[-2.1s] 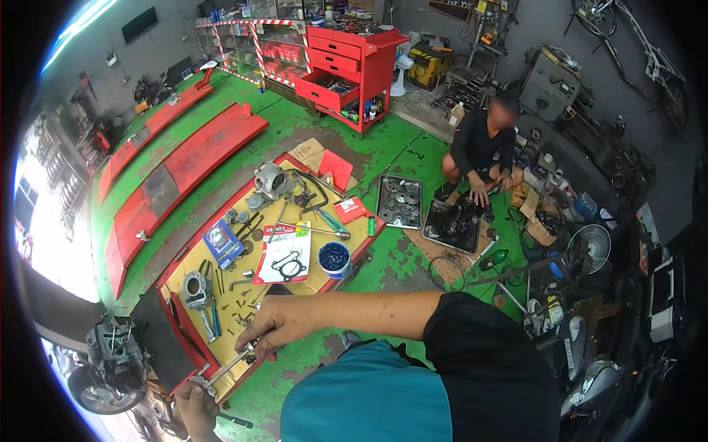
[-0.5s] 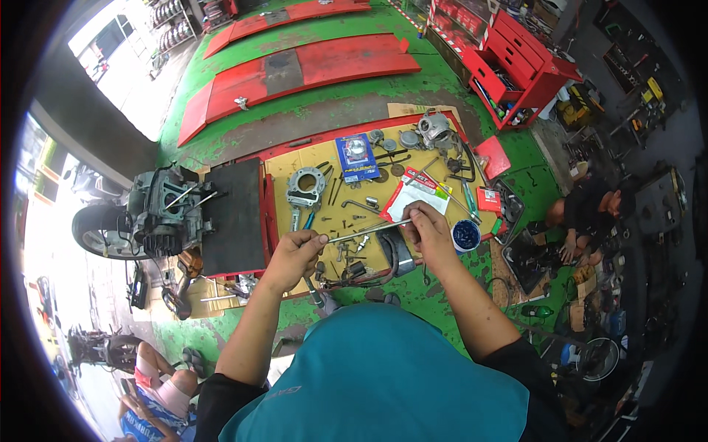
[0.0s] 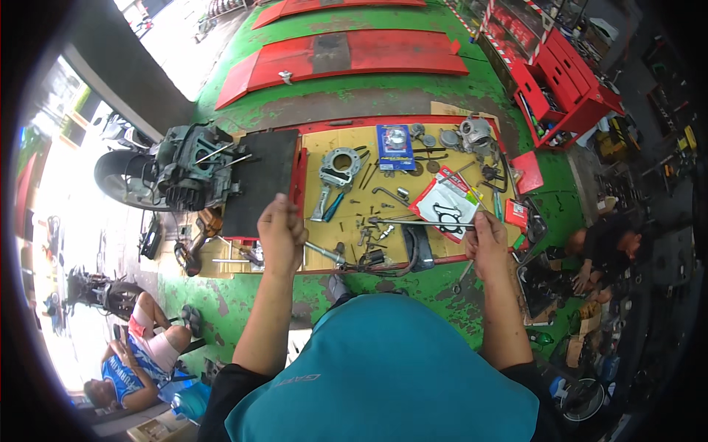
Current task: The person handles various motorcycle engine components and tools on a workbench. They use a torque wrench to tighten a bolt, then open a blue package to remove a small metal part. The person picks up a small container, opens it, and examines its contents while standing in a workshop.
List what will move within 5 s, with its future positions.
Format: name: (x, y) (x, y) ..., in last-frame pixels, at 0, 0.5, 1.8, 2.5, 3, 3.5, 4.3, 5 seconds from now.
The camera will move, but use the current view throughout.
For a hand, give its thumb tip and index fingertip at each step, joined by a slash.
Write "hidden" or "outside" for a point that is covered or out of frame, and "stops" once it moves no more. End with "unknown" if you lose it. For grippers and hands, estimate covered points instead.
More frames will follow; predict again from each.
long thin steel wrench rod: (423, 223) (415, 241) (440, 245) (423, 269) (421, 267) (415, 274) stops
short L-shaped socket wrench: (323, 253) (333, 243) (373, 244) (350, 260) (350, 266) (342, 271) (346, 277) (342, 271)
left hand: (282, 197)/(295, 212) (237, 215)/(263, 232) (342, 250)/(339, 240) (322, 245)/(312, 232) (314, 264)/(311, 240) (310, 265)/(314, 273) (309, 272)/(310, 255) (306, 269)/(308, 261)
right hand: (478, 212)/(471, 224) (468, 223)/(461, 237) (485, 237)/(481, 249) (478, 265)/(477, 268) (464, 252)/(468, 266) (467, 267)/(467, 270) (467, 254)/(465, 262) (468, 263)/(468, 266)

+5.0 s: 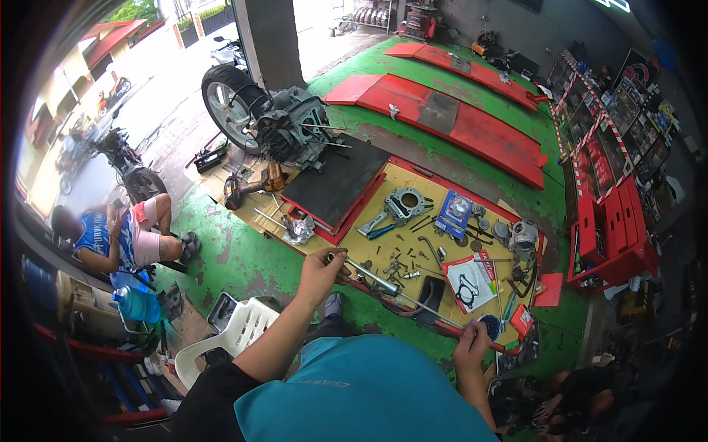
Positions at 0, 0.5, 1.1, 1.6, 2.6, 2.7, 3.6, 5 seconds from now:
long thin steel wrench rod: (425, 307) (419, 318) (425, 306) (419, 308) (427, 310) (422, 318) (414, 307) (400, 293)
short L-shaped socket wrench: (367, 274) (358, 285) (371, 274) (365, 282) (372, 277) (366, 282) (358, 280) (347, 259)
left hand: (343, 254)/(346, 251) (340, 252)/(342, 250) (343, 256)/(344, 260) (341, 253)/(348, 248) (340, 259)/(341, 275) (339, 261)/(338, 276) (333, 258)/(340, 257) (338, 253)/(342, 247)
right hand: (469, 325)/(467, 329) (464, 331)/(462, 335) (465, 319)/(459, 330) (461, 319)/(455, 328) (470, 328)/(465, 332) (469, 334)/(467, 335) (461, 319)/(457, 326) (449, 311)/(439, 318)

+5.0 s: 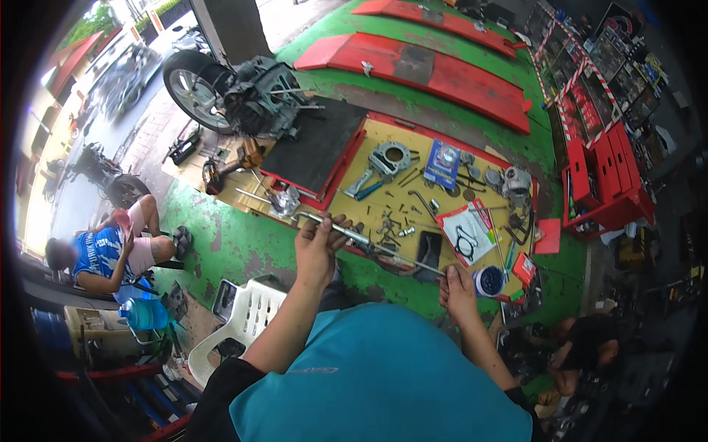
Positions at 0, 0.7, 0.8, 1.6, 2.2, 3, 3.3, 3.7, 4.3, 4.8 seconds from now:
long thin steel wrench rod: (396, 255) (367, 247) (361, 242) (319, 208) (308, 188) (307, 179) (298, 199) (308, 233) (324, 215) (329, 214)
short L-shaped socket wrench: (335, 228) (304, 225) (305, 223) (265, 182) (258, 157) (261, 150) (257, 180) (274, 223) (289, 217) (315, 211)
small steel cylindrical pin: hidden hidden hidden hidden (385, 209) (401, 219) (396, 225) (402, 220) (454, 156) (413, 184)
left hand: (325, 222)/(328, 216) (317, 222)/(317, 218) (316, 220)/(317, 216) (285, 187)/(285, 190) (276, 164)/(279, 169) (277, 157)/(279, 162) (276, 186)/(274, 189) (287, 225)/(285, 229) (292, 218)/(294, 214) (317, 236)/(317, 240)
right hand: (450, 268)/(441, 276) (437, 259)/(424, 252) (434, 259)/(421, 247) (385, 222)/(383, 224) (364, 202)/(369, 196) (388, 213)/(393, 215) (392, 225)/(395, 227) (397, 219)/(403, 216) (448, 158)/(448, 157) (410, 176)/(411, 184)

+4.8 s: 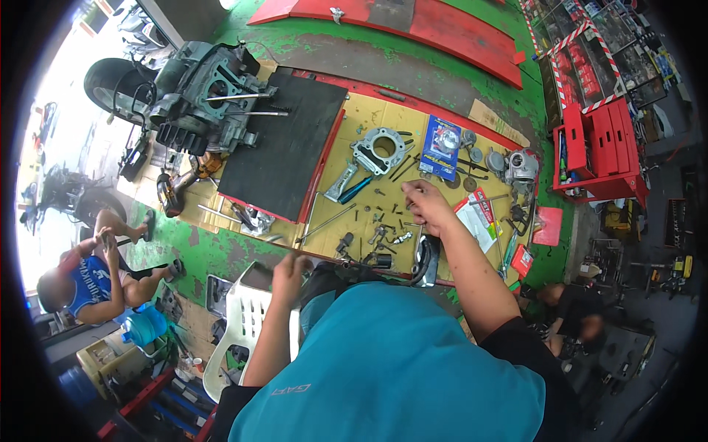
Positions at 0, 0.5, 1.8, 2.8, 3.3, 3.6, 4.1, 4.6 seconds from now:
short L-shaped socket wrench: (294, 227) (320, 211) (323, 218) stops
small steel cylindrical pin: (412, 189) (360, 227) (405, 246) (399, 196) (377, 210) (374, 218) (361, 215) hidden
crumpled white rag: (258, 222) (258, 222) (258, 222) (258, 222) (258, 222) (254, 221) (211, 227) (353, 214)
left hand: (302, 257)/(302, 258) (323, 230)/(315, 227) (285, 234)/(289, 223) (266, 299)/(262, 295) (267, 235)/(255, 215) (266, 235)/(261, 213) (236, 240)/(237, 218) (358, 216)/(364, 198)
right hand: (408, 181)/(408, 187) (355, 233)/(355, 225) (398, 251)/(400, 243) (399, 201)/(399, 196) (373, 215)/(372, 205) (371, 223)/(374, 213) (365, 224)/(360, 211) (385, 188)/(338, 167)

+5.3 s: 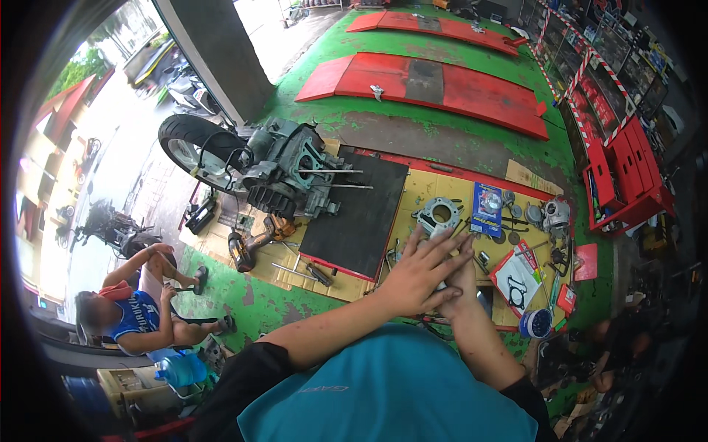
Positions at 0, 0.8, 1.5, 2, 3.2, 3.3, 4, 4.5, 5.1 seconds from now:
small steel cylindrical pin: hidden hidden hidden hidden hidden (457, 311) (447, 300) (467, 287) hidden
crumpled white rag: (445, 276) (473, 263) (428, 302) (352, 300) (344, 287) stops
left hand: (448, 285)/(468, 257) (478, 280)/(477, 219) (307, 291)/(310, 295) (340, 308)/(341, 301) (335, 302)/(337, 289) (319, 294)/(320, 284) (288, 282)/(285, 279) (290, 283)/(286, 276) (288, 338)/(278, 325)
right hand: (477, 237)/(431, 233) (495, 235)/(480, 212) (444, 267)/(424, 286) (364, 298)/(360, 295) (453, 315)/(453, 310) (455, 314)/(455, 311) (448, 303)/(446, 302) (464, 285)/(468, 287) (476, 204)/(500, 197)

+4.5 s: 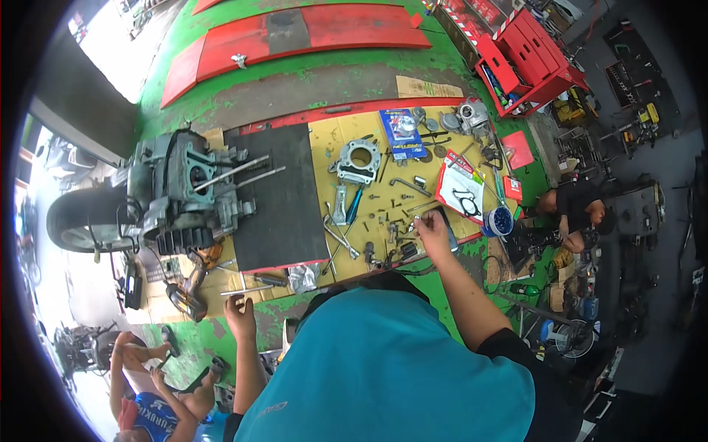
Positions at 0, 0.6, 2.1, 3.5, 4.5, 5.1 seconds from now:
blue piston package: (403, 134) (397, 136) (419, 199) (468, 224) (458, 227) (440, 214)
left hand: (249, 302)/(241, 298) (285, 358)/(267, 352) (387, 185)/(378, 153) (431, 202)/(429, 190) (451, 198)/(441, 187) (428, 213)/(419, 189)
right hand: (414, 218)/(419, 218) (390, 133)/(411, 117) (455, 183)/(451, 171) (487, 175)/(485, 178) (463, 173)/(461, 172) (472, 172)/(478, 160)

